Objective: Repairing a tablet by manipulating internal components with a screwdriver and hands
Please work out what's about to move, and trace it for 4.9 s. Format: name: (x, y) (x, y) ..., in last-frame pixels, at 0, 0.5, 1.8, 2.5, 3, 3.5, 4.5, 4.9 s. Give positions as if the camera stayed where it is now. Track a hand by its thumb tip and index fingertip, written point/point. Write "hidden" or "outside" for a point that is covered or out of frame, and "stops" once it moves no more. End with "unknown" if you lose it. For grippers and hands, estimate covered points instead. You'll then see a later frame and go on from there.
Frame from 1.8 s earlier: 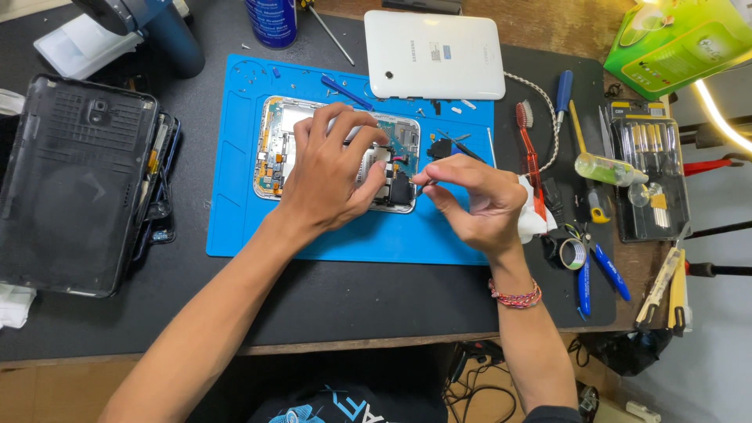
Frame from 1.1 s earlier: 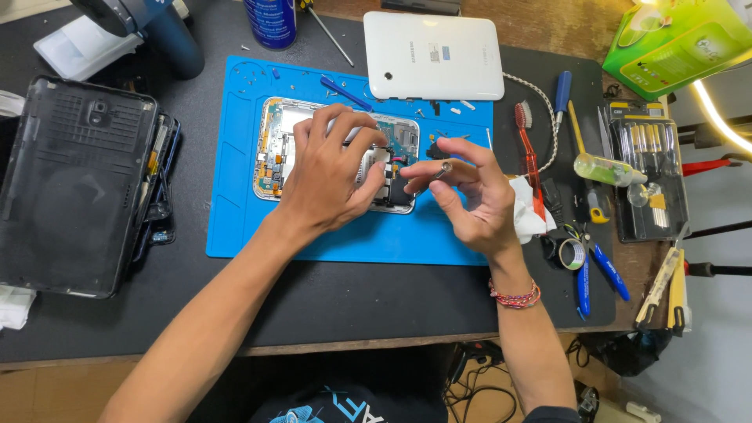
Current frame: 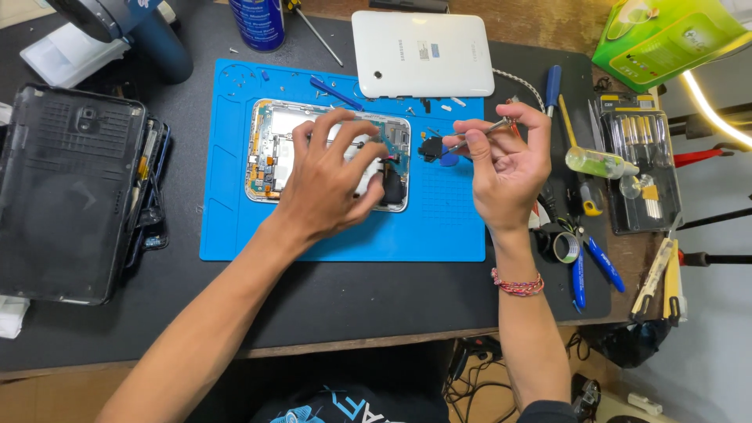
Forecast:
silver precision screwdriver: (479, 134) (469, 135) (419, 176) (446, 157) (487, 166) (475, 170) (440, 154) (444, 158)
left hand: (376, 175)/(384, 156) (415, 217)/(423, 177) (355, 143)/(355, 148) stops
right hand: (471, 130)/(498, 106) (457, 130)/(483, 108) (420, 167)/(406, 173) (443, 162)/(433, 143) (512, 141)/(480, 115) (491, 130)/(475, 120) (470, 132)/(463, 123) (470, 131)/(459, 127)

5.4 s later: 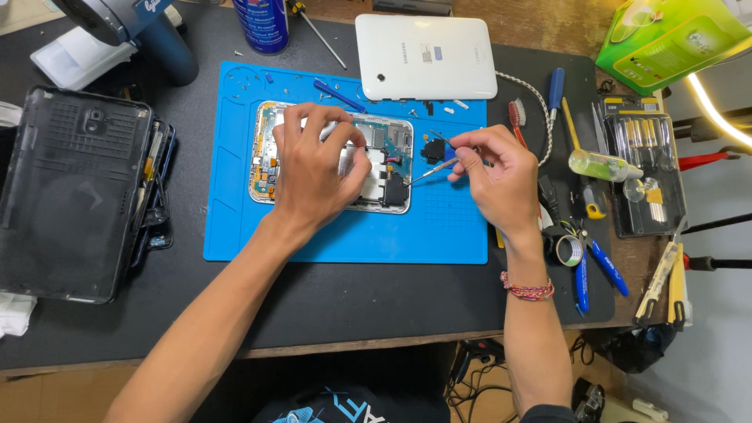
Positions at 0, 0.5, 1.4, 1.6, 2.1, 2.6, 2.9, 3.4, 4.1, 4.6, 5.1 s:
silver precision screwdriver: (447, 165) (443, 171) (435, 180) (436, 179) (437, 182) (441, 176) (424, 163) (398, 168) (402, 180) (408, 172) (414, 176)
left hand: (354, 148)/(356, 150) (353, 148)/(356, 151) (354, 148)/(357, 151) (354, 147)/(357, 151) (355, 148)/(358, 151) (358, 156)/(364, 156) (362, 171)/(378, 166) (348, 164)/(369, 144) (346, 168)/(373, 146) (343, 170)/(373, 150) (344, 171)/(373, 155)
right hand: (460, 142)/(452, 139) (451, 152)/(436, 160) (427, 174)/(434, 181) (427, 173)/(435, 181) (427, 176)/(435, 180) (432, 174)/(437, 179) (422, 159)/(422, 162) (380, 199)/(394, 166) (384, 202)/(387, 163) (384, 203)/(393, 174) (394, 207)/(399, 169)

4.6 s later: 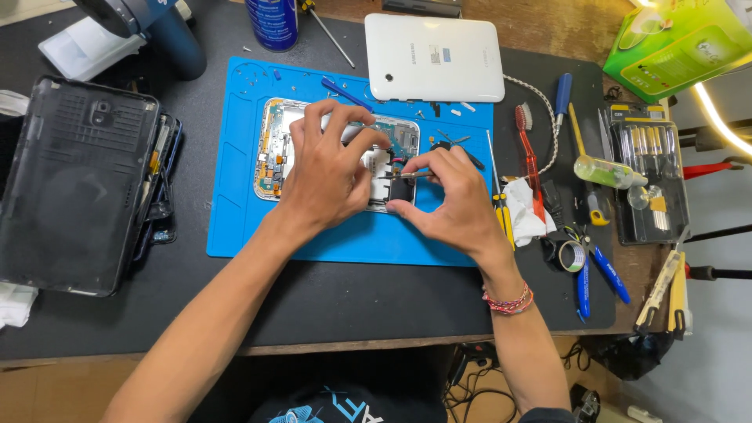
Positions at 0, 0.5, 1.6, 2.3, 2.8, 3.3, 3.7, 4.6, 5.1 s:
silver precision screwdriver: (415, 174) (421, 178) (433, 171) (435, 168) (431, 169) (433, 185) (431, 185) (433, 178) (439, 173)
small black speaker module: (402, 189) (399, 192) hidden (420, 189) (409, 196) (406, 196) (409, 196) (407, 174) (409, 167)
left hand: (349, 171)/(380, 150) (350, 171)/(380, 156) (350, 171)/(379, 155) (350, 170)/(378, 157) (366, 179)/(380, 166) (379, 190)/(384, 171) (400, 208)/(393, 182) (396, 178)/(386, 182) (394, 166)/(391, 172)
right hand: (389, 204)/(400, 175) (399, 208)/(406, 170) (426, 162)/(419, 168) (430, 164)/(429, 168) (418, 176)/(417, 165) (416, 206)/(427, 186) (419, 201)/(424, 184) (423, 182)/(423, 171) (425, 172)/(422, 161)

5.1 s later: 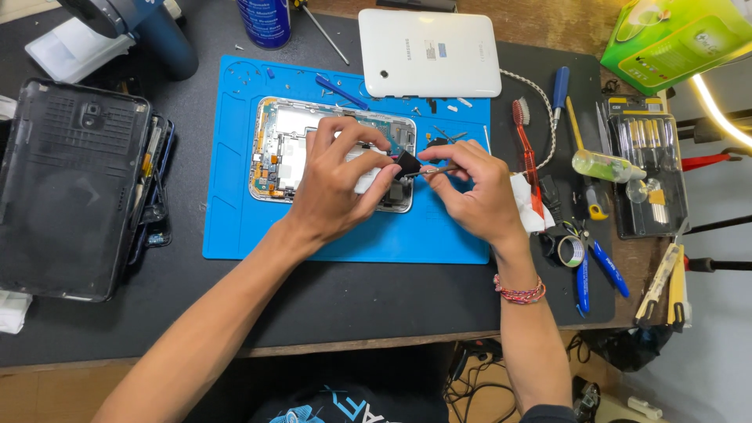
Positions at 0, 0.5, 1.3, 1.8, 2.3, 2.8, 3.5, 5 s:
silver precision screwdriver: (436, 170) (488, 146) (464, 171) (480, 153) (450, 151) (452, 140) (431, 156) (449, 163)
small black speaker module: (405, 165) (459, 138) (445, 184) stops
left hand: (390, 164)/(387, 170) (385, 166)/(393, 162) (379, 166)/(392, 162) (360, 159)/(386, 160) (338, 143)/(351, 121) (345, 151)/(345, 105) (344, 162)/(350, 114) (346, 157)/(362, 137)
right hand: (422, 169)/(419, 158) (473, 145)/(470, 147) (461, 173)/(461, 178) (471, 144)/(462, 152) (450, 152)/(433, 145) (459, 148)/(449, 126) (433, 154)/(427, 152) (430, 159)/(437, 159)

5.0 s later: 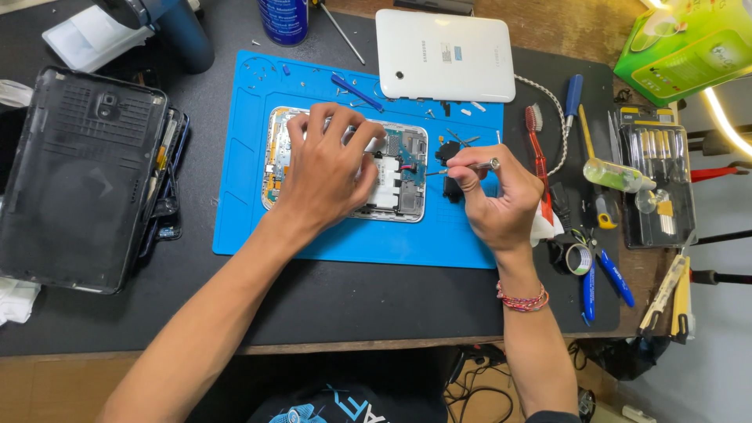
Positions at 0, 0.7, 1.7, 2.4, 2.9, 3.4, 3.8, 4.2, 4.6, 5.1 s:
silver precision screwdriver: (466, 167) (464, 168) (459, 172) (426, 195) (411, 200) (415, 203) (419, 194) (436, 183) (471, 161) (305, 191)
left hand: (360, 157)/(378, 137) (356, 155)/(377, 137) (338, 153)/(376, 134) (338, 153)/(374, 136) (341, 154)/(376, 138) (342, 152)/(375, 148) (355, 157)/(381, 160) (300, 123)/(335, 113) (193, 103)/(223, 88) (217, 116)/(238, 94)
right hand: (448, 162)/(454, 162) (442, 163)/(452, 159) (438, 171)/(456, 156) (402, 200)/(414, 187) (392, 199)/(403, 192) (397, 203)/(397, 203) (399, 195)/(402, 190) (425, 181)/(429, 177) (456, 151)/(464, 155) (295, 197)/(293, 186)

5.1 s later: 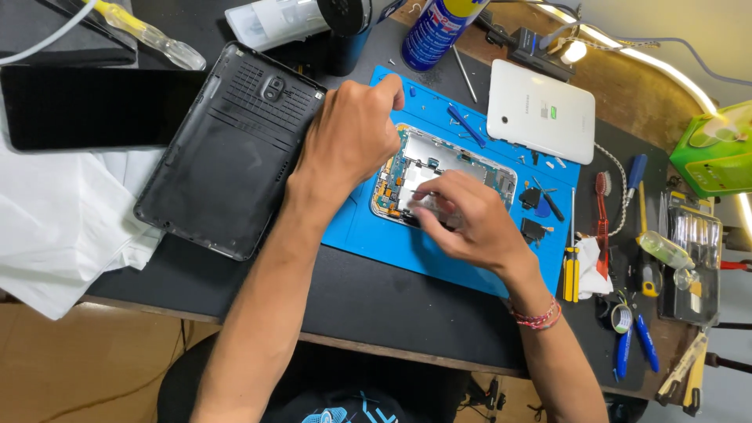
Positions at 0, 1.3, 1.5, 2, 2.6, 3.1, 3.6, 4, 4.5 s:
silver precision screwdriver: (432, 207) (407, 182) (416, 164) (401, 191) (404, 158) (475, 129) (487, 131) (496, 136) (531, 120)
left hand: (368, 122)/(390, 107) (382, 112)/(405, 112) (376, 108)/(402, 108) (370, 116)/(394, 105) (368, 115)/(392, 103) (368, 115)/(391, 104) (370, 114)/(394, 105) (371, 115)/(397, 106) (381, 125)/(402, 118)
right hand: (421, 211)/(421, 200) (396, 216)/(401, 194) (408, 207)/(411, 180) (406, 220)/(399, 207) (380, 214)/(397, 170) (434, 171)/(449, 137) (455, 152)/(457, 134) (485, 146)/(473, 124) (541, 135)/(527, 107)

